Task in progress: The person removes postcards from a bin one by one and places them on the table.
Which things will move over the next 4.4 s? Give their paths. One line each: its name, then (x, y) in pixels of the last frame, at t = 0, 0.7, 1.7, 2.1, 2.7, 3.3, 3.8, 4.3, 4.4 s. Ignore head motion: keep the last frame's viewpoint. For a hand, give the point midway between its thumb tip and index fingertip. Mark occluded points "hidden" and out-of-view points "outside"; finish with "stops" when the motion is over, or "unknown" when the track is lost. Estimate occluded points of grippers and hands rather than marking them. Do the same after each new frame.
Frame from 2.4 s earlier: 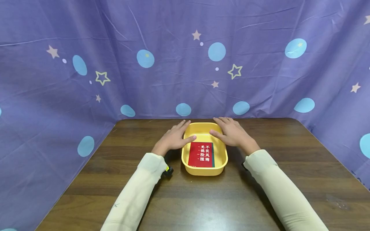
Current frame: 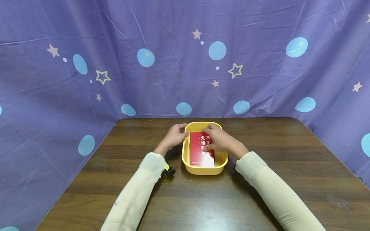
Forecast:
red postcard with white Chinese text: (202, 149) (203, 143) (223, 121) (234, 120) (240, 128) (240, 141) (239, 145) (238, 147) (238, 147)
right hand: (198, 140) (202, 128) (227, 106) (239, 105) (244, 113) (237, 128) (235, 138) (234, 141) (234, 142)

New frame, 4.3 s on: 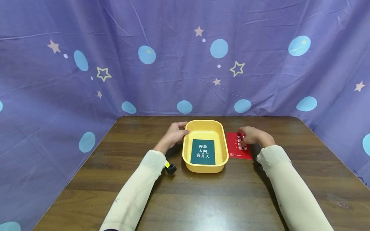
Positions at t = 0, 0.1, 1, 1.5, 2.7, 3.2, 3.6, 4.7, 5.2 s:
green postcard with three rows of large white characters: (203, 151) (203, 151) (203, 151) (203, 151) (203, 152) (203, 151) (202, 149) (205, 139) (217, 126)
right hand: (235, 140) (235, 140) (217, 120) (201, 137) (200, 150) (199, 148) (199, 144) (206, 124) (221, 110)

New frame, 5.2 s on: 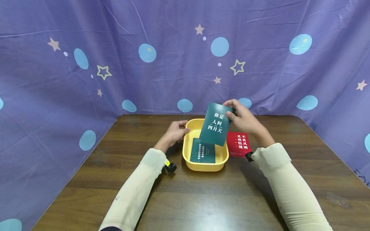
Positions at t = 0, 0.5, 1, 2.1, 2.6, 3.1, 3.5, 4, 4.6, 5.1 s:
green postcard with three rows of large white characters: (216, 124) (237, 113) (249, 119) (246, 135) (241, 139) stops
right hand: (221, 109) (244, 99) (255, 105) (239, 127) (235, 132) (233, 135) (233, 136) (231, 128) (220, 119) (205, 127)

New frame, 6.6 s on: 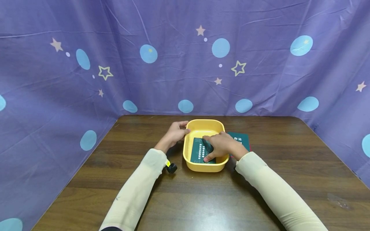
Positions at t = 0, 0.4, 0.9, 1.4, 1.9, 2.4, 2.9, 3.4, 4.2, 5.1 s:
green patterned postcard with two lines of small text: (203, 151) (203, 149) (203, 144) (203, 141) (205, 135) (216, 123) (234, 116) (244, 121) (242, 138) (240, 143)
right hand: (199, 149) (199, 144) (199, 137) (201, 127) (205, 121) (218, 109) (239, 103) (248, 108) (239, 124) (235, 136)

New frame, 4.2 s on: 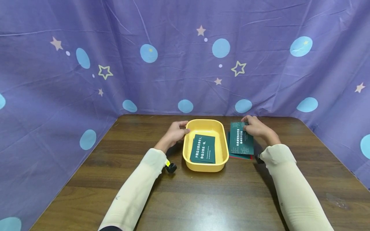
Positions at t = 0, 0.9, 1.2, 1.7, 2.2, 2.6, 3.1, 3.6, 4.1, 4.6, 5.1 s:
green patterned postcard with two lines of small text: (242, 138) (239, 143) stops
right hand: (238, 124) (234, 136) (233, 138) (234, 139) (229, 126) (220, 119) (206, 125) (200, 136) (199, 142) (200, 146) (199, 147)

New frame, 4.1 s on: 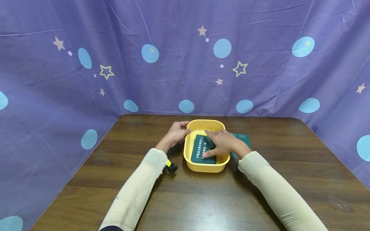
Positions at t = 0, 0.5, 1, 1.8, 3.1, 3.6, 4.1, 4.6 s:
plain green postcard with two long lines of white text: (204, 149) (204, 149) (204, 149) (204, 149) (208, 137) (218, 123) (238, 115) (248, 120)
right hand: (200, 142) (201, 147) (200, 147) (200, 146) (209, 125) (223, 111) (247, 103) (255, 106)

